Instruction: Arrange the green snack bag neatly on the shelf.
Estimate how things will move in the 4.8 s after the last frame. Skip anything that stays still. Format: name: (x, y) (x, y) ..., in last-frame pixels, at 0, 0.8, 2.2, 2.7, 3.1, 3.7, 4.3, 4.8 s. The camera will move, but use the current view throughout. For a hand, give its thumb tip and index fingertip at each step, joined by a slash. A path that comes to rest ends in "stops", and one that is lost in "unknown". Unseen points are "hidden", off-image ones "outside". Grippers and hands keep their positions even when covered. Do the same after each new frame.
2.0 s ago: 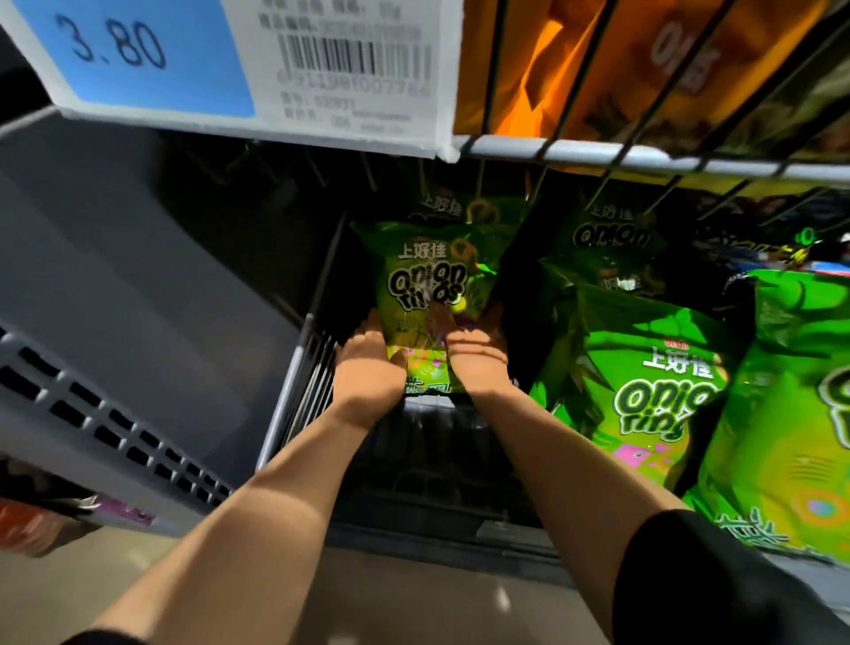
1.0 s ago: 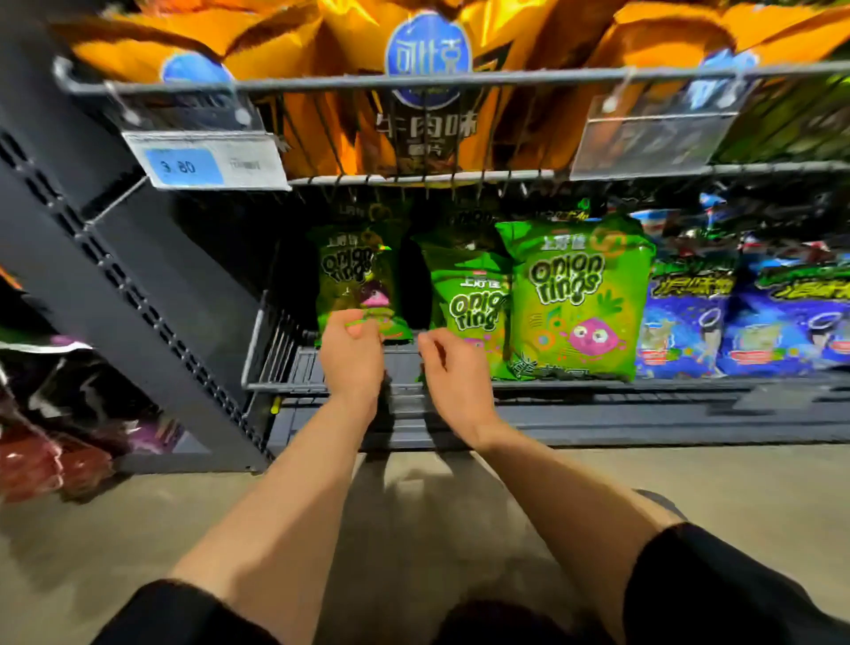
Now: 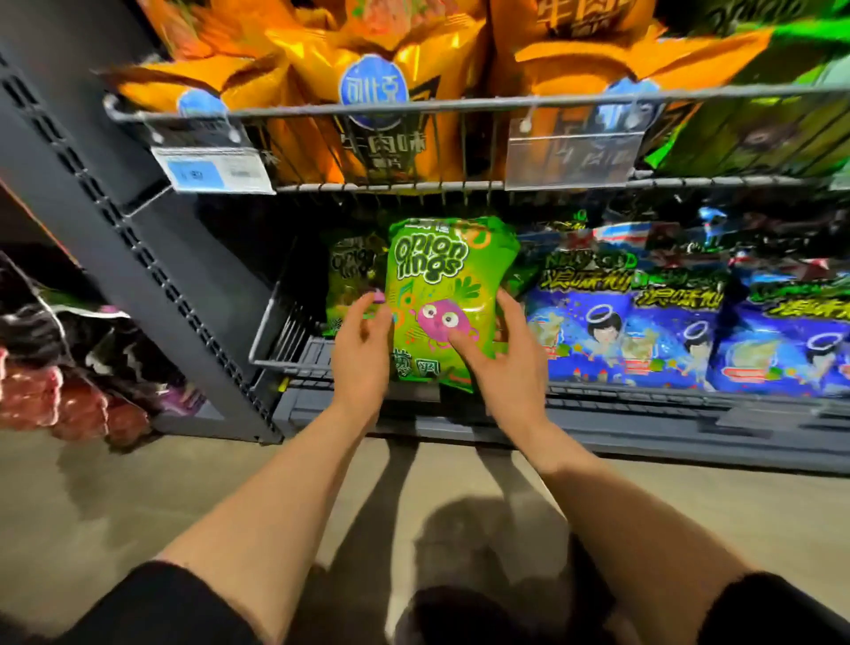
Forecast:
green onion rings bag: (445, 299) (331, 309) (317, 310) stops
green onion rings bag: (421, 301) (421, 301) (421, 301) (429, 307) (433, 308) (414, 307) (414, 300) (345, 288)
green onion rings bag: (430, 241) (430, 241) (430, 241) (430, 241) (430, 241) (430, 241) (439, 260) (446, 275)
left hand: (388, 309)/(378, 298) (324, 328)/(317, 322) (356, 272)/(335, 274) (428, 297)/(401, 275) (428, 307)/(401, 280) (400, 302)/(367, 277) (401, 282)/(371, 264) (326, 269)/(295, 252)
right hand: (447, 326)/(490, 289) (321, 316)/(373, 303) (402, 298)/(417, 301) (418, 288)/(475, 273) (426, 294)/(480, 276) (421, 279)/(470, 289) (464, 267)/(469, 275) (442, 289)/(461, 293)

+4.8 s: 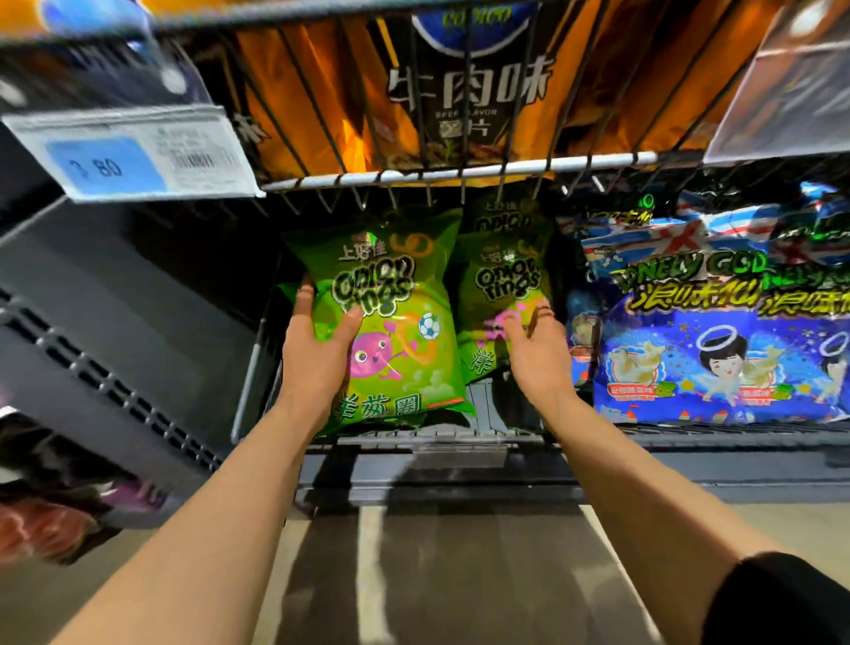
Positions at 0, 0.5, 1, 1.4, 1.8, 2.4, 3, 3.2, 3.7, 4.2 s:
green onion rings bag: (385, 326) (367, 321) (374, 320) (377, 321) (371, 320) (388, 321) (294, 398) (322, 458) (586, 406) (581, 411)
green onion rings bag: (502, 295) (485, 300) (470, 313) (486, 290) (478, 293) (480, 309) (507, 331) (534, 364) (703, 301) (725, 324)
left hand: (360, 303)/(311, 280) (335, 311)/(289, 294) (340, 313)/(295, 297) (345, 308)/(298, 296) (336, 313)/(297, 296) (351, 305)/(308, 293) (255, 335)/(241, 325) (287, 364)/(257, 334) (490, 339)/(435, 307) (489, 352)/(437, 321)
right hand: (509, 317)/(528, 318) (478, 318)/(526, 304) (478, 319)/(505, 309) (528, 298)/(520, 302) (477, 302)/(517, 295) (516, 301)/(508, 312) (607, 291)/(590, 306) (639, 324)/(622, 343) (831, 295)/(818, 296) (724, 358)/(849, 291)

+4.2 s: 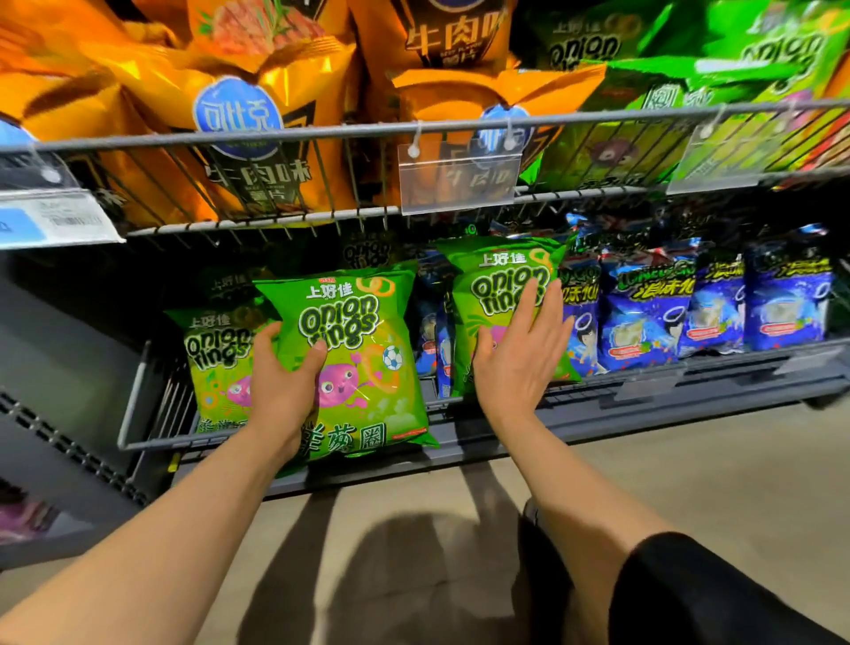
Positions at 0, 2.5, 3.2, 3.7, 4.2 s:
green onion rings bag: (352, 362) (251, 333) (249, 331) (250, 331) (261, 326)
green onion rings bag: (365, 255) (366, 272) (361, 272) (363, 274) (353, 274)
left hand: (326, 341)/(290, 322) (218, 318)/(193, 309) (215, 321)/(191, 313) (217, 318)/(194, 310) (231, 308)/(218, 312)
right hand: (488, 332)/(539, 283) (357, 302)/(397, 293) (352, 297)/(362, 292) (374, 290)/(378, 285) (361, 291)/(355, 290)

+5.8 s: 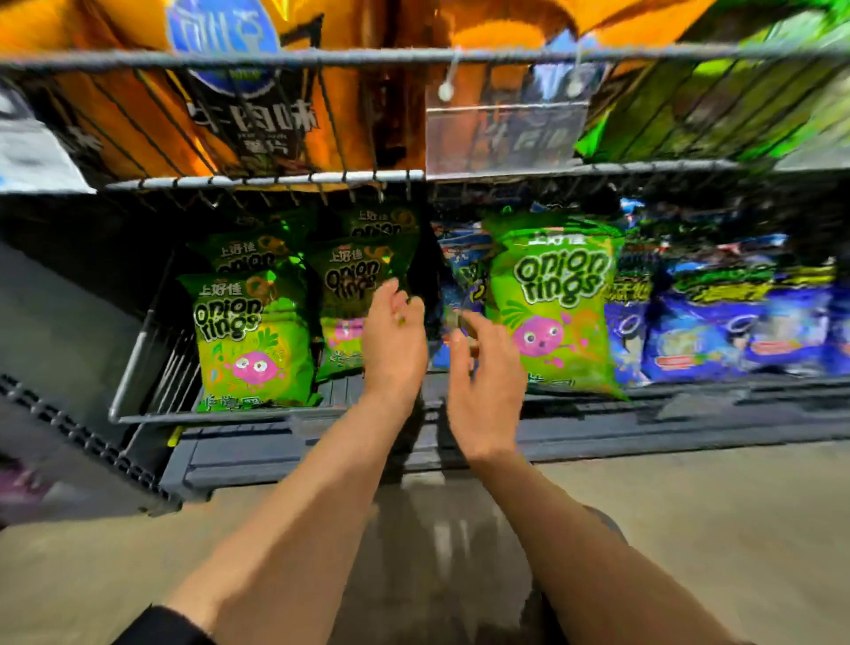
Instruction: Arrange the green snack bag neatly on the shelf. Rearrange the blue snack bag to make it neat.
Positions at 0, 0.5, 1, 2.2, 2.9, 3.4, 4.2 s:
green onion rings bag: (558, 303) (578, 299) (517, 314) (385, 295) (370, 331) (386, 330) (374, 335)
left hand: (415, 303)/(397, 283) (605, 348)/(539, 297) (476, 333)/(443, 281) (327, 283)/(321, 257) (347, 293)/(328, 306) (360, 282)/(351, 309) (371, 330)/(342, 317)
right hand: (457, 326)/(461, 312) (582, 334)/(655, 294) (513, 350)/(554, 326) (369, 299)/(429, 284) (387, 296)/(416, 269) (402, 286)/(440, 275) (451, 330)/(468, 329)

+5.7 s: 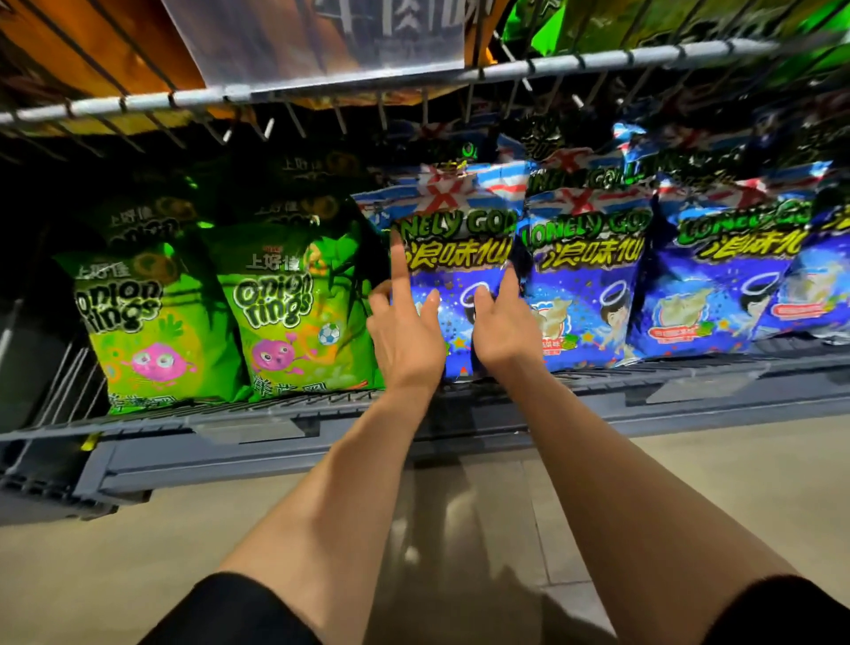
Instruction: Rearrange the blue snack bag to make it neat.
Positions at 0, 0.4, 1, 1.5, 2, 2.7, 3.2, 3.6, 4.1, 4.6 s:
blue Lonely God snack bag: (452, 273) (445, 275) (426, 282) (426, 282) (434, 282) stops
blue Lonely God snack bag: (584, 279) (584, 279) (568, 275) (585, 280) (581, 277) (540, 287) stops
blue Lonely God snack bag: (717, 270) (717, 270) (717, 270) (717, 270) (717, 270) (678, 264) (662, 263) (667, 278) (661, 271) (661, 271)
blue Lonely God snack bag: (813, 273) (813, 273) (813, 273) (813, 273) (813, 273) (813, 273) (813, 273) (813, 273) (835, 255) (790, 254)
left hand: (430, 290)/(387, 239) (454, 303)/(415, 250) (564, 309)/(509, 271) (551, 310)/(510, 254) (503, 348)/(485, 251) (720, 327)/(661, 264) (705, 320)/(683, 238) (717, 331)/(694, 262) outside/(825, 247) (807, 216)/(753, 186)
right hand: (483, 289)/(508, 265) (517, 307)/(530, 309) (575, 296)/(632, 242) (605, 309)/(654, 249) (561, 328)/(542, 259) (750, 312)/(815, 256) (727, 310)/(783, 220) (775, 299)/(799, 221) outside outside

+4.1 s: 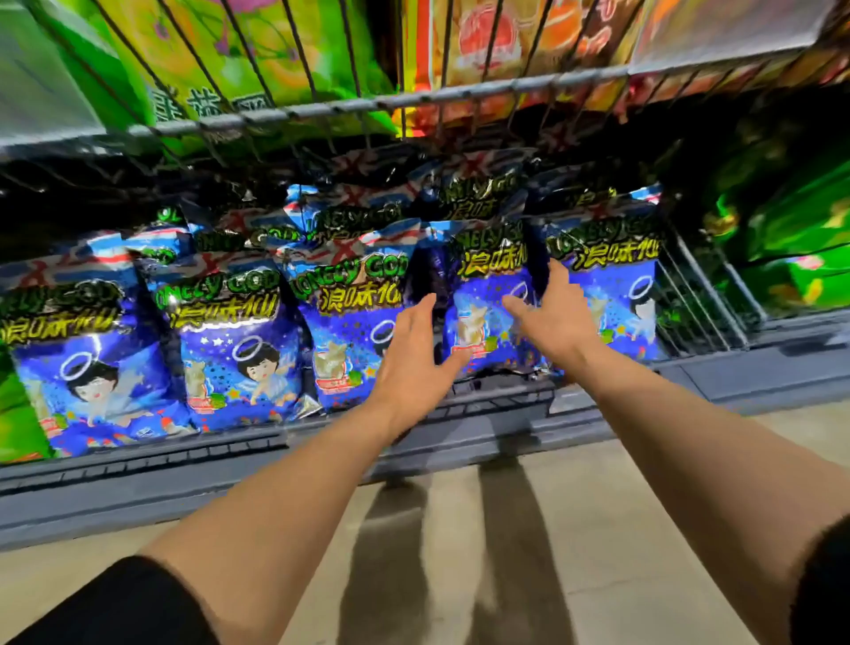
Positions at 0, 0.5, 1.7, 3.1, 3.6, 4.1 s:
blue Lonely God snack bag: (228, 339) (228, 339) (228, 339) (228, 339) (240, 325) (242, 323)
blue Lonely God snack bag: (356, 317) (356, 317) (356, 317) (380, 301) (363, 296) (362, 298)
blue Lonely God snack bag: (608, 279) (608, 279) (585, 271) (602, 279) (602, 279) hidden
left hand: (469, 347)/(431, 289) (448, 259)/(413, 234) (599, 325)/(568, 268) (381, 365)/(342, 278) (301, 375)/(279, 288) (189, 388)/(174, 323)
right hand: (506, 299)/(548, 261) (482, 238)/(521, 203) (577, 278)/(637, 234) (373, 357)/(361, 270) (346, 378)/(314, 286) (283, 394)/(243, 311)

